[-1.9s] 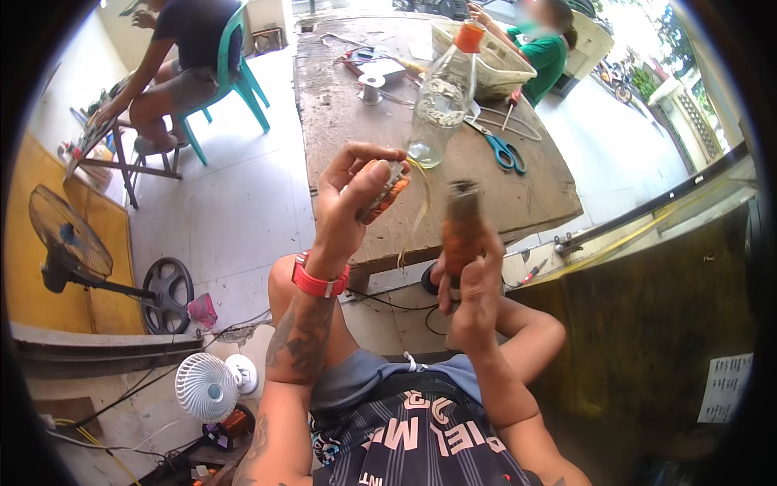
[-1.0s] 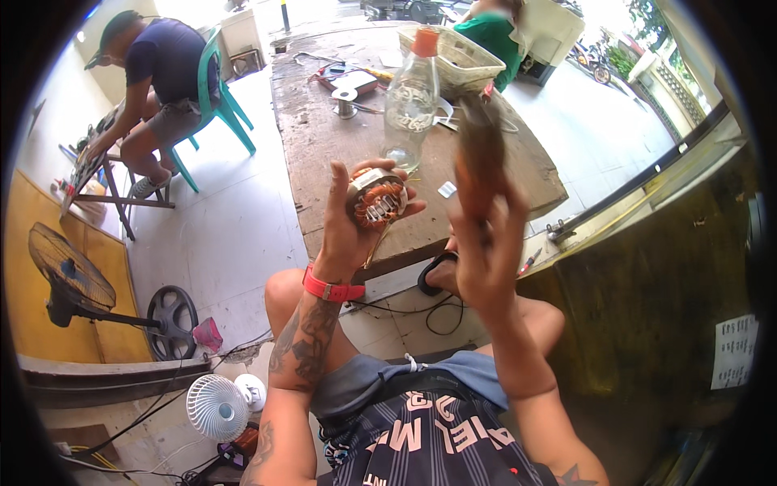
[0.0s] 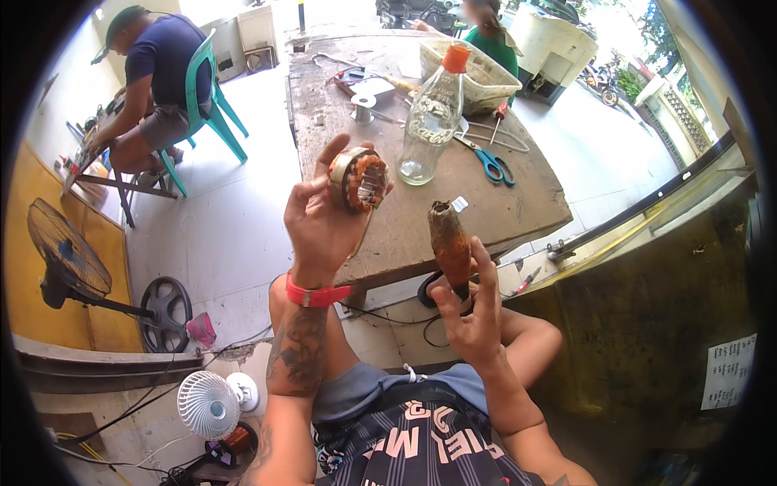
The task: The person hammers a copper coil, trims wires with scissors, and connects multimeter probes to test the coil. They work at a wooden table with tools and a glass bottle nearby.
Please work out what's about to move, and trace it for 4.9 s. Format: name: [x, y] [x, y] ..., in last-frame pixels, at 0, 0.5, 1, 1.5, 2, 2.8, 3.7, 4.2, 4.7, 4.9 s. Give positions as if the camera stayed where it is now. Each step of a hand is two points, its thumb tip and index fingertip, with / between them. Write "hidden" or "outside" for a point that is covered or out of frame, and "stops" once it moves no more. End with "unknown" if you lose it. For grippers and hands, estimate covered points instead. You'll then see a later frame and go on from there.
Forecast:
copper coil stator with lead wires: [359, 180] [333, 208] [346, 216] [399, 222] [372, 200] [348, 214] [353, 186] [348, 197] [362, 197] [380, 202]
orange-headed mallet with taped handle: [454, 261] [476, 306] [429, 278] [437, 223] [563, 177] [391, 272] [444, 273] [484, 216] [494, 167] [500, 200]
left hand: [312, 166]/[345, 136] [287, 189]/[329, 162] [312, 194]/[353, 176] [390, 175]/[405, 181] [334, 162]/[385, 167] [303, 190]/[346, 174] [309, 168]/[356, 151] [310, 170]/[347, 161] [326, 165]/[369, 165] [347, 171]/[379, 172]
right hand: [445, 287]/[471, 243] [439, 319]/[447, 275] [423, 294]/[420, 257] [396, 261]/[437, 202] [534, 206]/[567, 176] [422, 310]/[423, 278] [434, 298]/[455, 253] [479, 245]/[495, 201] [473, 164]/[491, 137] [377, 243]/[393, 172]

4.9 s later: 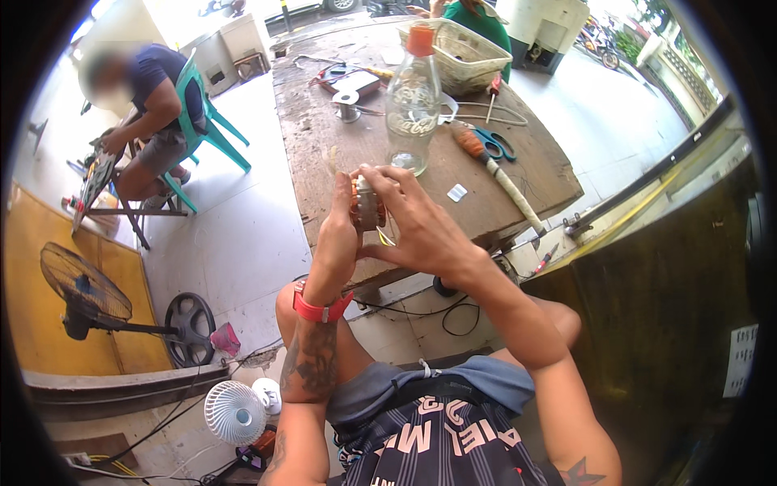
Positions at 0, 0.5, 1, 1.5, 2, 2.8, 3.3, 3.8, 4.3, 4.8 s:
copper coil stator with lead wires: [368, 203] [380, 195] [307, 156] [379, 89] [405, 109] [394, 115] [394, 116] [374, 91] [378, 92] [382, 88]
glass Coca-Cola bottle with orange neck: [413, 104] [413, 104] [394, 107] [387, 160] [403, 150] [400, 164] [402, 165] [392, 149] [391, 148] [379, 143]
left hand: [330, 176]/[366, 171] [315, 185]/[410, 195] [250, 143]/[296, 120] [359, 42]/[369, 20] [359, 77]/[387, 75] [418, 158]/[402, 114] [410, 163]/[409, 115] [417, 106]/[376, 81] [421, 110]/[376, 82] [254, 43]/[352, 20]
right hand: [370, 246]/[374, 171] [380, 237]/[389, 154] [357, 126]/[399, 73] [354, 187]/[393, 112] [365, 123]/[404, 69] [376, 201]/[402, 136] [378, 202]/[403, 134] [349, 175]/[415, 127] [348, 178]/[416, 129] [347, 172]/[411, 121]

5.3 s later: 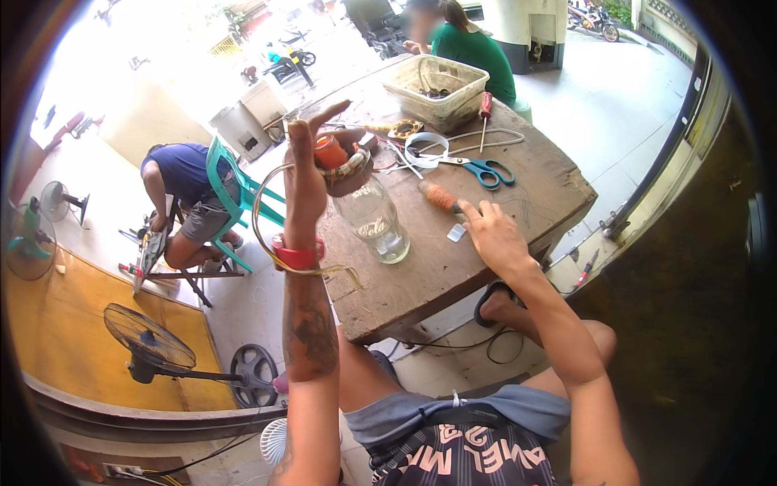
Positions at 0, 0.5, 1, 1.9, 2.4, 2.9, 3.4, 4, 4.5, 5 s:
copper coil stator with lead wires: [345, 168] [324, 174] [323, 179] [325, 183] [321, 181] [335, 178] [329, 181] [344, 170] [346, 171] [336, 166]
orange-headed mallet with taped handle: [467, 215] [429, 234] [461, 220] [435, 246] [443, 252] [468, 247] [479, 245] [457, 248] [490, 232] [462, 252]
glass Coca-Cola bottle with orange neck: [365, 207] [355, 201] [358, 203] [381, 217] [377, 217] [369, 204] [366, 210] [393, 211] [370, 200] [386, 208]
left hand: [287, 126]/[342, 107] [259, 139]/[309, 114] [252, 148]/[294, 122] [272, 151]/[297, 129] [286, 131]/[276, 127] [279, 132]/[301, 117] [274, 114]/[296, 114] [319, 111]/[321, 114] [285, 112]/[304, 107] [279, 103]/[320, 94]
right hand: [462, 226]/[459, 196] [404, 241]/[419, 198] [421, 252]/[432, 210] [391, 268]/[398, 221] [395, 271]/[406, 220] [428, 262]/[427, 223] [424, 269]/[425, 223] [409, 266]/[411, 220] [440, 263]/[448, 210] [422, 248]/[414, 206]

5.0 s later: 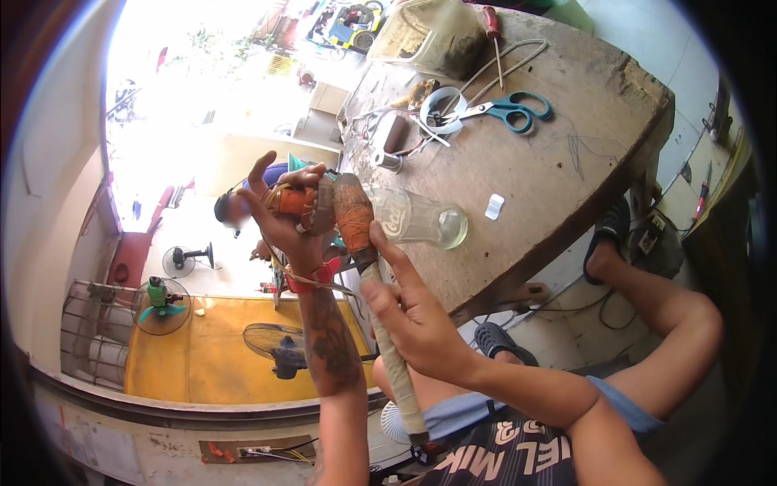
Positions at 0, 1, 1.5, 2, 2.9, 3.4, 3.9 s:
copper coil stator with lead wires: [317, 204] [324, 202] [263, 182] [405, 312] [407, 310] [286, 267] [311, 230]
orange-headed mallet with taped handle: [378, 301] [407, 261] [368, 298] [330, 334] stops
glass Coca-Cola bottle with orange neck: [391, 214] [366, 215] [388, 206] [355, 212] [355, 212] [357, 254] [348, 256]
left hand: [230, 201]/[270, 153] [252, 198]/[278, 162] [204, 208]/[221, 167] [370, 308]/[386, 298] [368, 305]/[400, 282] [250, 283]/[269, 250] [254, 226]/[274, 189]
right hand: [376, 283]/[386, 222] [399, 262]/[403, 203] [449, 231]/[422, 169] [411, 319]/[431, 285] [379, 272]/[394, 221] [387, 285]/[358, 223] [339, 273]/[336, 184]

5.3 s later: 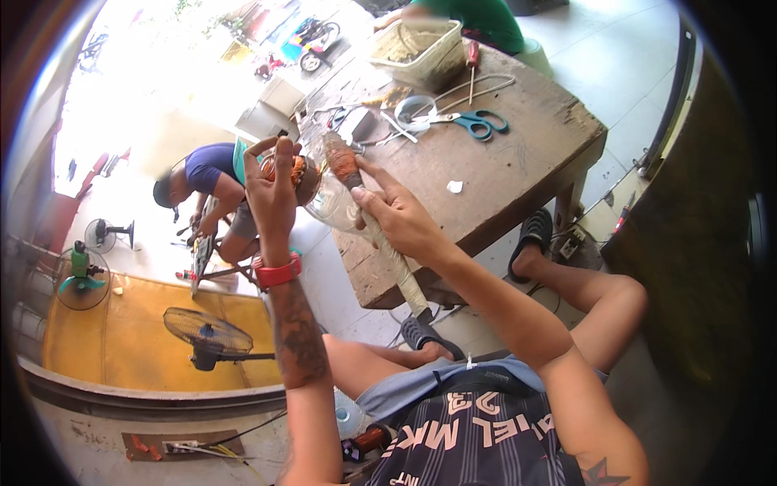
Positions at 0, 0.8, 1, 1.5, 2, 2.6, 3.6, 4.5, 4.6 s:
orange-headed mallet with taped handle: [370, 219] [386, 206] [374, 221] [397, 210] [378, 229] [406, 218] [364, 240] [394, 234] [404, 234]
glass Coca-Cola bottle with orange neck: [334, 198] [328, 204] [347, 207] [334, 203] [343, 210] [333, 204] [350, 203] [336, 202] [336, 204]
left hand: [281, 144]/[274, 138] [226, 176]/[256, 152] [226, 180]/[253, 155] [234, 170]/[256, 155] [227, 185]/[257, 161] [225, 173]/[252, 150] [249, 161]/[267, 149] [240, 163]/[275, 141] [237, 166]/[272, 145]
right hand: [354, 194]/[360, 160] [361, 231]/[380, 182] [355, 241]/[360, 197] [366, 240]/[379, 190] [362, 256]/[372, 205] [376, 249]/[389, 198] [349, 266]/[355, 216] [360, 264]/[365, 215] [361, 265]/[368, 214]

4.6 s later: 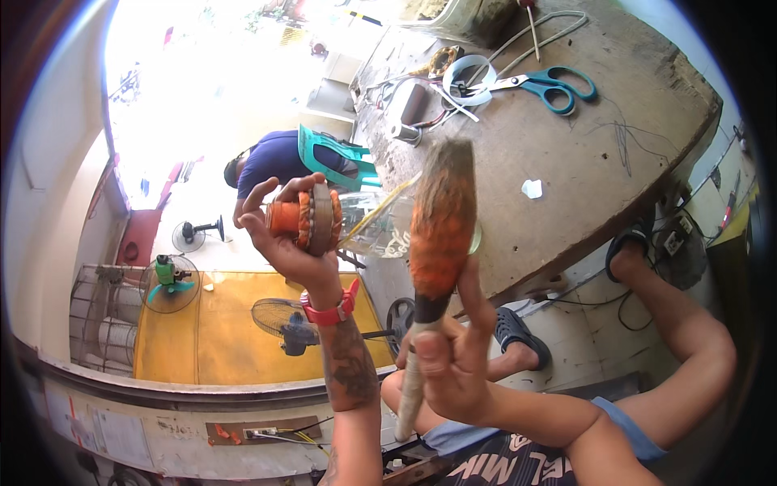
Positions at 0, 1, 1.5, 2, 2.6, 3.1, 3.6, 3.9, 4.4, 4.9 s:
copper coil stator with lead wires: [319, 219] [308, 208] [344, 236] [372, 257] [450, 263] [456, 263] [462, 264] [468, 266] [452, 267] [419, 258]
orange-headed mallet with taped handle: [430, 304] [504, 163] [531, 105] stops
glass Coca-Cola bottle with orange neck: [373, 226] [360, 220] [371, 207] [354, 156] stops
left hand: [238, 219]/[274, 178] [334, 216]/[289, 183] [177, 250]/[166, 200] [412, 255]/[390, 228] [398, 236]/[395, 217] [385, 245]/[383, 232] [459, 254]/[454, 236] [475, 257]/[467, 237] [482, 285]/[426, 225] [449, 270]/[412, 216]
right hand: [384, 329]/[398, 253] [502, 186]/[466, 137] [456, 239]/[430, 157] [457, 187]/[445, 114] [460, 281]/[424, 203] [431, 281]/[432, 208] [482, 252]/[472, 222] [475, 252]/[474, 238] [490, 283]/[458, 234] [442, 292]/[430, 222]

